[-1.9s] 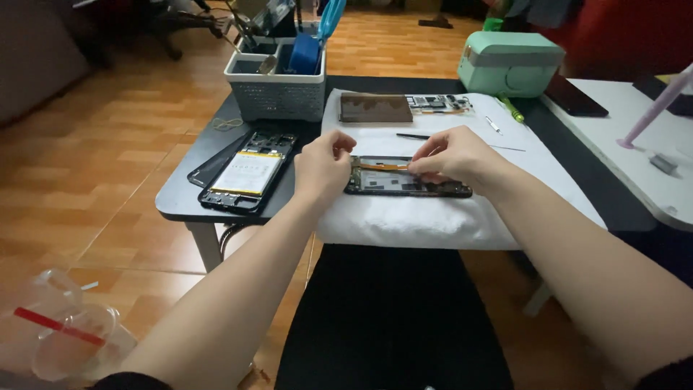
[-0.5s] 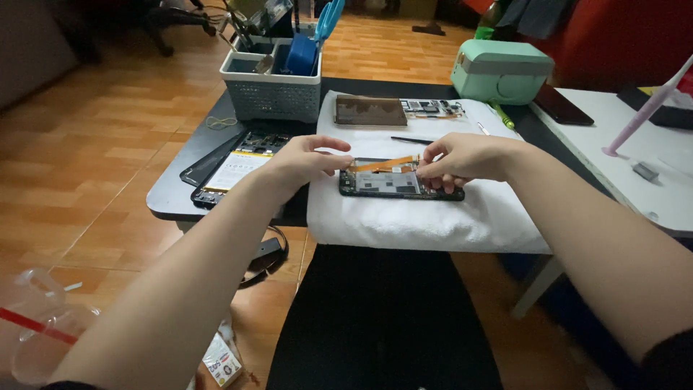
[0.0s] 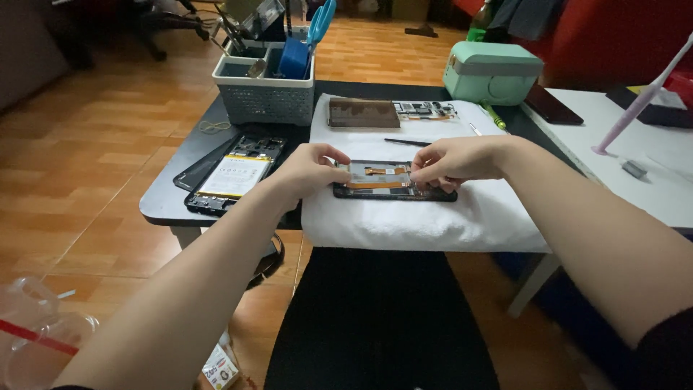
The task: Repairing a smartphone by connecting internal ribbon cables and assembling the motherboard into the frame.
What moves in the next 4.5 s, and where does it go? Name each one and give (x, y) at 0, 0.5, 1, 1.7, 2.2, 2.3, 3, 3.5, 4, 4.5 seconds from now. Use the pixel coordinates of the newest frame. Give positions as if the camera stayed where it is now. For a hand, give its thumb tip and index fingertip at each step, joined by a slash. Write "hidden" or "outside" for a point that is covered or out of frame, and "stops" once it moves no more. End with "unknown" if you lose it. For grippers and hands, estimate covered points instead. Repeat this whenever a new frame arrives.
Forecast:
left hand: (354, 181)/(349, 165) (347, 169)/(339, 154) (348, 179)/(343, 159) (332, 150)/(336, 147) (349, 176)/(353, 155) (350, 181)/(358, 154) (333, 175)/(348, 152) (338, 182)/(348, 147) (344, 183)/(357, 148) (343, 177)/(372, 150)

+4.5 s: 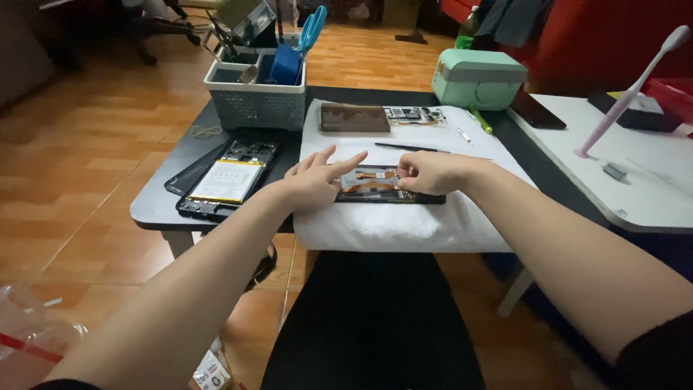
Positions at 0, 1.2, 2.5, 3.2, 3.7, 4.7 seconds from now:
wide orange ribbon cable: (368, 182) (367, 185) (367, 188) (368, 185) (368, 186) (347, 188)
left hand: (335, 180)/(362, 153) (335, 179)/(365, 149) (329, 181)/(338, 136) (334, 182)/(365, 148) (332, 184)/(353, 148) (321, 177)/(330, 148)
right hand: (400, 183)/(407, 184) (398, 182)/(405, 184) (401, 180)/(406, 183) (401, 181)/(405, 184) (391, 180)/(394, 174) (350, 190)/(340, 189)

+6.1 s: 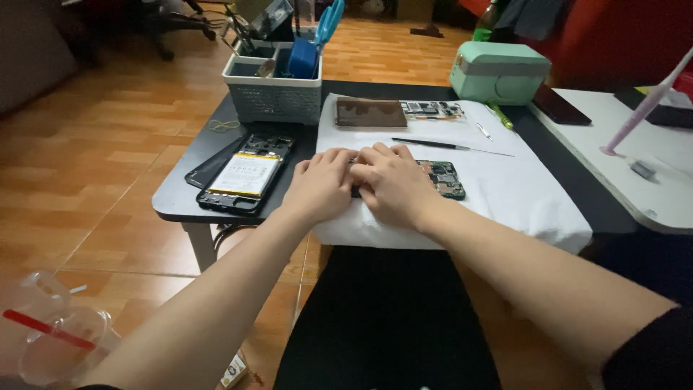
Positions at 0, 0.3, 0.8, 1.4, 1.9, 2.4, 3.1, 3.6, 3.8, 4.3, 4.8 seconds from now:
narrow orange ribbon cable: (440, 118) (440, 118) (440, 118) (454, 85) (402, 152) (390, 163) (385, 168) (389, 176) (389, 177) (379, 177) (369, 177)
left hand: (348, 175)/(358, 155) (352, 185)/(365, 153) (351, 186)/(362, 141) (346, 165)/(350, 128) (332, 160)/(340, 148) (346, 162)/(340, 147) (348, 168)/(341, 148) (349, 170)/(343, 148) (350, 170)/(346, 149) (350, 167)/(347, 153) (341, 177)/(349, 148)
right hand: (362, 185)/(359, 189) (425, 137)/(426, 131) (454, 128)/(457, 117) (476, 88)/(470, 72) (429, 158)/(426, 141) (410, 180)/(428, 155) (386, 188)/(422, 156) (415, 182)/(425, 152) (412, 180)/(402, 171) (364, 191)/(360, 185) (380, 182)/(380, 174)

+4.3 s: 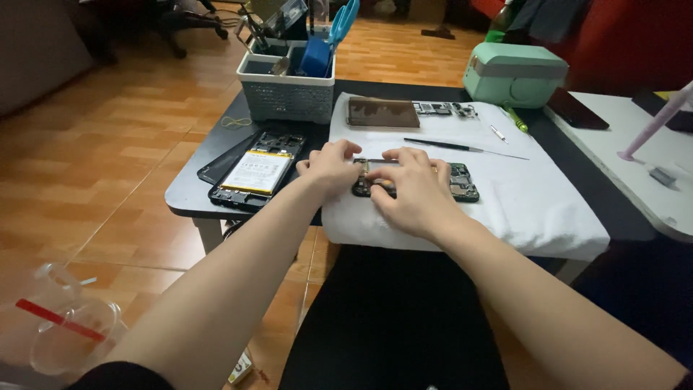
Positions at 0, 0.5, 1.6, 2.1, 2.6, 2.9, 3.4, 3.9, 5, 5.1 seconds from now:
left hand: (361, 165)/(358, 151) (352, 175)/(360, 146) (350, 173)/(369, 155) (348, 174)/(357, 145) (350, 175)/(355, 145) (349, 173)/(354, 148) (347, 175)/(354, 144) (358, 172)/(352, 143) stops
right hand: (375, 190)/(371, 183) (392, 181)/(391, 172) (446, 182)/(433, 184) stops

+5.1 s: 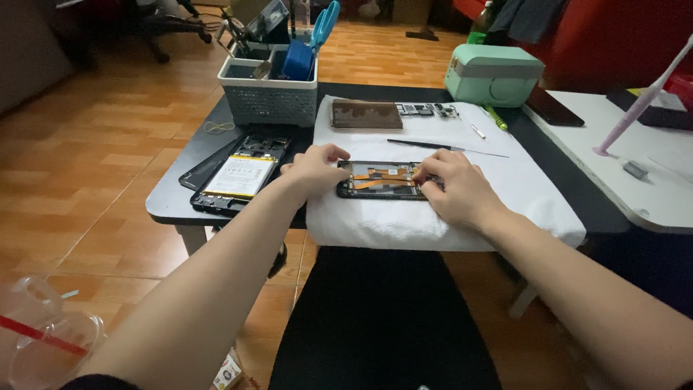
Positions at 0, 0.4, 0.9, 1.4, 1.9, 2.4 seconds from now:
narrow orange ribbon cable: (383, 177) (398, 176) (414, 176) stops
left hand: (343, 177)/(346, 159) (376, 174)/(384, 165) (401, 187)/(407, 181) (409, 186)/(408, 181) (410, 186)/(406, 183) (414, 186)/(412, 181)

